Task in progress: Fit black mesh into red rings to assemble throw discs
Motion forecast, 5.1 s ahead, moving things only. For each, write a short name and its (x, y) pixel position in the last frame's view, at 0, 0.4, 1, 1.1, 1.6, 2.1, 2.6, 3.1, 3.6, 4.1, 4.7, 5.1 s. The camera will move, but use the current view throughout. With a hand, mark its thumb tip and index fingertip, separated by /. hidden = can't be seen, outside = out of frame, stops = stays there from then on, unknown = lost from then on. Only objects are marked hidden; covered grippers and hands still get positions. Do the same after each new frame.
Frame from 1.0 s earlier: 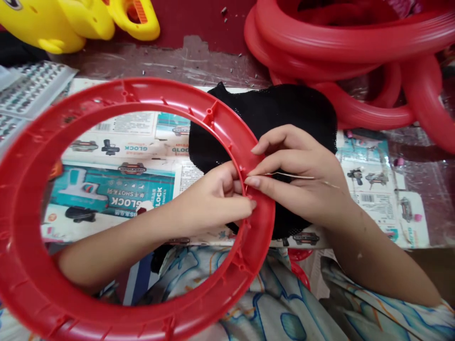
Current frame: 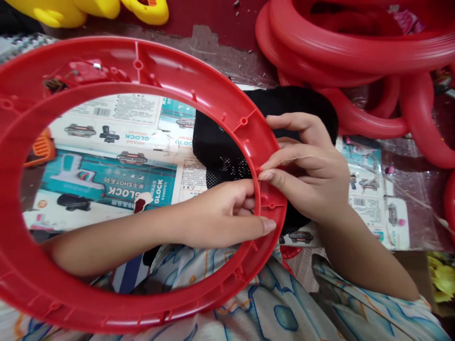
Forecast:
red plastic ring half: (128, 185) (126, 202) (129, 198) (132, 202) (136, 199) (127, 209) (127, 216) (150, 222) (174, 223) (124, 201) (140, 185) (138, 190)
thin copper wire: (274, 168) (287, 160) (295, 158) (314, 159) (337, 156) (350, 145) (350, 135) (371, 122) (375, 86) (433, 121) (390, 128) (303, 152)
left hand: (281, 233)/(274, 215) (266, 213)/(261, 212) (282, 219)/(274, 225) (283, 220)/(271, 227) (284, 195)/(278, 186) (265, 200)/(264, 195) (272, 199)/(274, 195) (287, 203)/(291, 196) (313, 197)/(302, 182) (297, 209)/(293, 193) (286, 196)/(279, 199) (278, 200)/(270, 203)
right hand: (257, 171)/(256, 169) (255, 169)/(256, 166) (264, 165)/(263, 164) (260, 164)/(260, 165) (263, 162)/(261, 163) (247, 162)/(249, 157) (259, 169)/(260, 161) (270, 172)/(268, 161) (275, 154)/(277, 161) (281, 192)/(283, 183) (267, 174)/(268, 177) (256, 175)/(258, 172)

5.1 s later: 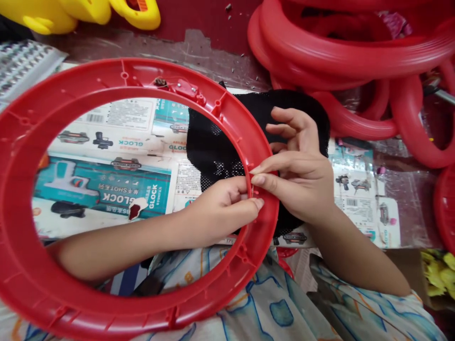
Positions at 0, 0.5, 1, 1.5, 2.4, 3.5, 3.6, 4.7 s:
red plastic ring half: (128, 197) (123, 200) (124, 202) (132, 206) (149, 194) (154, 212) stops
thin copper wire: (291, 156) (324, 133) (342, 161) (338, 178) (298, 193) (290, 177) (291, 177) (292, 145)
left hand: (269, 203)/(262, 206) (263, 211)/(257, 213) (251, 214)/(243, 221) (251, 219)/(244, 220) (252, 210)/(252, 221) (251, 213)/(253, 194) (252, 212)/(252, 193) (251, 225)/(255, 211)
right hand: (247, 179)/(249, 176) (250, 191)/(250, 185) (242, 202)/(248, 197) (237, 195)/(246, 197) (249, 195)/(244, 189) (247, 193)/(246, 194) (245, 193)/(246, 193) (241, 182)/(244, 186)

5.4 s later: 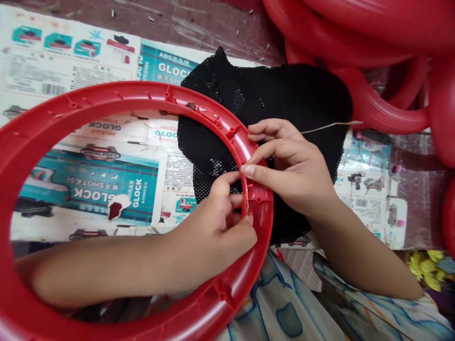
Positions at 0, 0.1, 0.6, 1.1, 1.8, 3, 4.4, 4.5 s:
red plastic ring half: (124, 216) (128, 217) (130, 219) (128, 221) (120, 214) (87, 212) (53, 197) (33, 180)
thin copper wire: (306, 133) (308, 135) (306, 126) (274, 111) (238, 147) (225, 166) (251, 134) (269, 164)
left hand: (257, 219)/(252, 177) (255, 210)/(243, 181) (240, 217)/(251, 209) (243, 221)/(249, 229) (240, 213)/(250, 208) (234, 223)/(238, 212) (236, 213)/(235, 181) (239, 216)/(237, 183)
right hand: (238, 169)/(247, 166) (240, 166)/(247, 163) (241, 162)/(246, 161) (233, 161)/(238, 161) (224, 159)/(228, 157) (214, 153)/(217, 148) (249, 103)/(266, 105) unknown

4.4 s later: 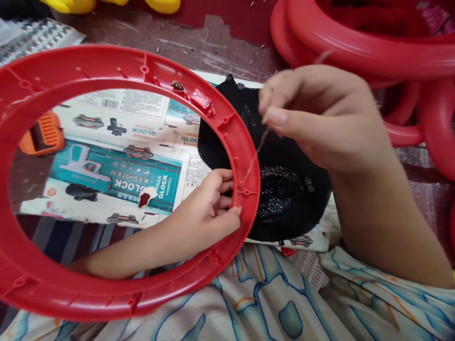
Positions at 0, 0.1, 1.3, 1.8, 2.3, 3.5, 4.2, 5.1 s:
red plastic ring half: (115, 182) (107, 168) (152, 153) (159, 165) (164, 173) (161, 170) (169, 171) (173, 167)
thin copper wire: (262, 142) (275, 164) (304, 220) (297, 239) (299, 228) (264, 212) (273, 214) (295, 219)
left hand: (245, 208)/(245, 181) (248, 209)/(248, 182) (260, 214)/(269, 192) (266, 227)/(273, 203) (268, 216)/(269, 201) (263, 219)/(267, 205) (267, 215)/(275, 205) (265, 216)/(262, 203)
right hand: (263, 123)/(274, 123) (299, 136)/(296, 137) (264, 204)/(278, 216) (270, 208)/(271, 222) (262, 211)/(279, 220) (274, 217)/(263, 215) unknown

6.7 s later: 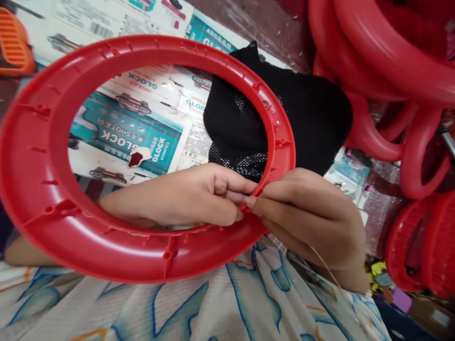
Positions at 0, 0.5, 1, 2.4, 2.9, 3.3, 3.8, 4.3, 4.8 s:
red plastic ring half: (151, 157) (152, 182) (160, 199) (155, 184) (280, 212) (241, 192) (171, 157) (162, 155) (166, 149)
thin copper wire: (313, 251) (258, 231) (247, 265) (272, 242) (306, 223) (279, 224) (237, 225) (232, 230) (237, 220)
left hand: (240, 225)/(281, 205) (252, 253)/(297, 257) (236, 290)/(266, 306) (217, 270)/(271, 258) (352, 310)/(319, 300) unknown
right hand: (253, 203)/(251, 207) (264, 226)/(257, 239) (262, 288)/(247, 270) (417, 205)/(381, 242) (361, 224)/(337, 187) unknown

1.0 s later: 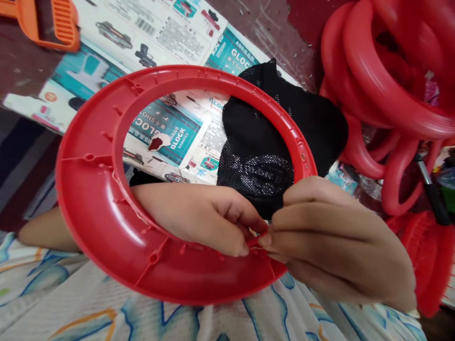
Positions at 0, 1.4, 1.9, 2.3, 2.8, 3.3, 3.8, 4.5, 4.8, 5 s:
red plastic ring half: (188, 180) (183, 168) (283, 207) (256, 184) (207, 144) (198, 142) (199, 138) (187, 136) (179, 138) (163, 137)
thin copper wire: (259, 242) (279, 229) (305, 219) (283, 216) (250, 211) (248, 214) (252, 206) (255, 204) (257, 206) (261, 206)
left hand: (251, 261)/(276, 272) (228, 249)/(275, 244) (334, 302)/(306, 294) unknown
right hand: (273, 259)/(258, 247) (394, 204)/(366, 233) (350, 222)/(333, 192) unknown

